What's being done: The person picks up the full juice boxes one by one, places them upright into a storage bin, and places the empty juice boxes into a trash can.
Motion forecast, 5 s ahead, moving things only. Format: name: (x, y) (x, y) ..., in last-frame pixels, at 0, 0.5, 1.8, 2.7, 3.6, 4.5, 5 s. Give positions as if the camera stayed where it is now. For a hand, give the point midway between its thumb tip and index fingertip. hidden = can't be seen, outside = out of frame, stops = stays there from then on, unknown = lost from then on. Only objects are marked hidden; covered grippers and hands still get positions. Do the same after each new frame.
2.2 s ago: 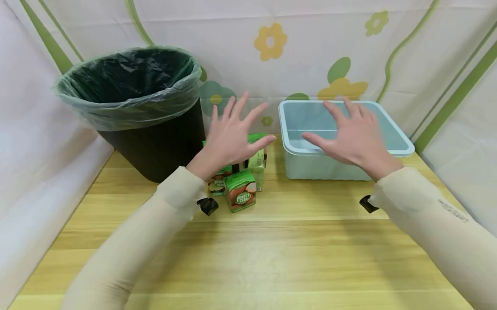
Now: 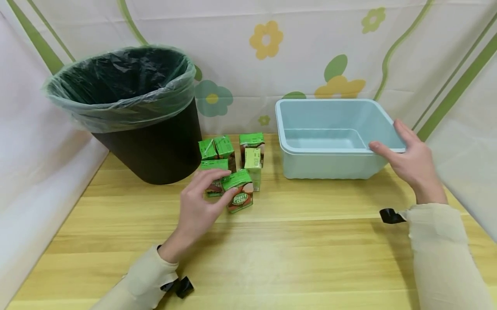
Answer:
green and red juice box: (239, 190) (239, 191) (245, 184) (252, 146) (268, 123) (296, 110) (304, 113)
left hand: (234, 182) (236, 186) (241, 178) (243, 137) (257, 106) (288, 91) (299, 96)

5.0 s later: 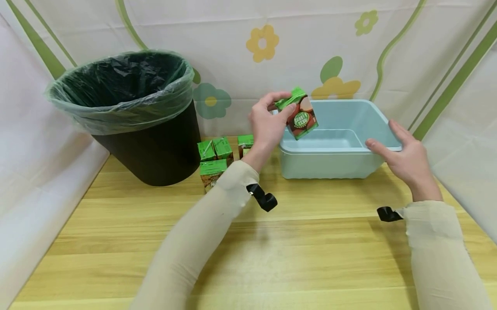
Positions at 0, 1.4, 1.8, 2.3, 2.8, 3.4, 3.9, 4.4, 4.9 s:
green and red juice box: (300, 114) (312, 133) (318, 141) (311, 144) stops
left hand: (295, 97) (318, 118) (321, 136) (321, 133) (314, 126) (283, 119) (261, 128) (255, 142) (260, 155)

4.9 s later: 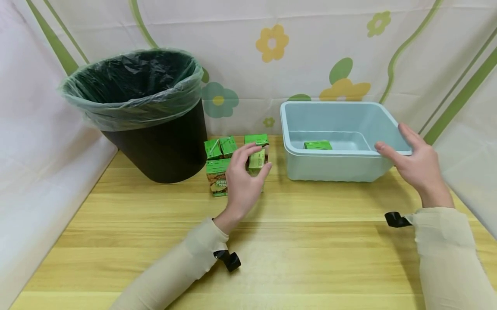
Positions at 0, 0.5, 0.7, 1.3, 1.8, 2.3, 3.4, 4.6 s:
pale green juice box: (257, 161) (257, 161) (257, 161) (261, 165) (267, 165) (267, 166) (266, 144) (297, 101)
left hand: (266, 155) (269, 163) (267, 163) (265, 162) (268, 165) (268, 165) (261, 137) (288, 92)

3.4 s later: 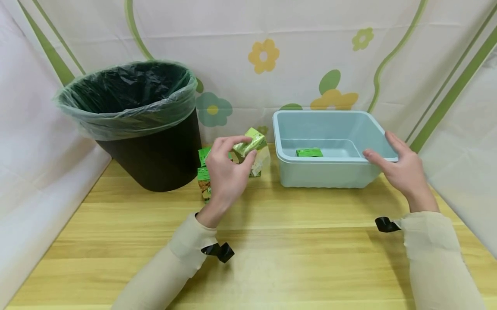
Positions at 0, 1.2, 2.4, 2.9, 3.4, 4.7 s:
pale green juice box: (256, 152) (285, 111) (309, 132) (310, 141) (307, 145) (302, 145)
left hand: (253, 145) (278, 102) (313, 123) (314, 137) (312, 135) (264, 125)

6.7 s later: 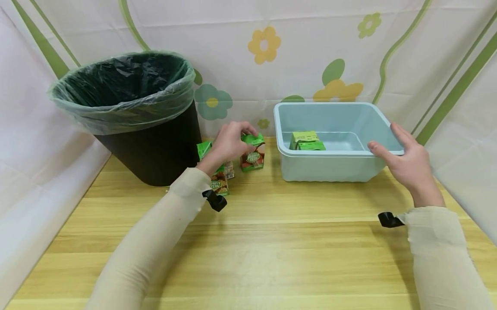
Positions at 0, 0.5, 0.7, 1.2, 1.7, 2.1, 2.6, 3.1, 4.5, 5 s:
green and red juice box: (253, 152) (255, 140) (255, 133) (252, 115) (263, 98) (278, 94) (294, 103) (299, 114) (305, 126) (295, 128)
left hand: (257, 142) (257, 126) (255, 120) (253, 100) (262, 84) (277, 82) (295, 90) (303, 104) (306, 120) (307, 115)

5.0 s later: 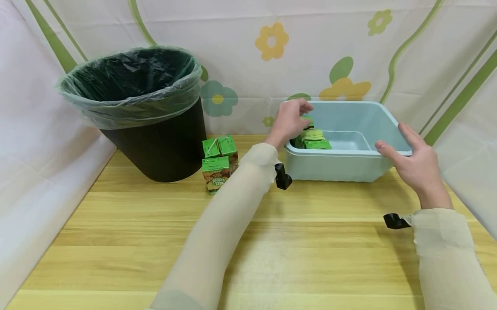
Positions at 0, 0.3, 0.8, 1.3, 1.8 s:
left hand: (313, 114) (316, 112) (302, 98) (268, 82) (228, 65)

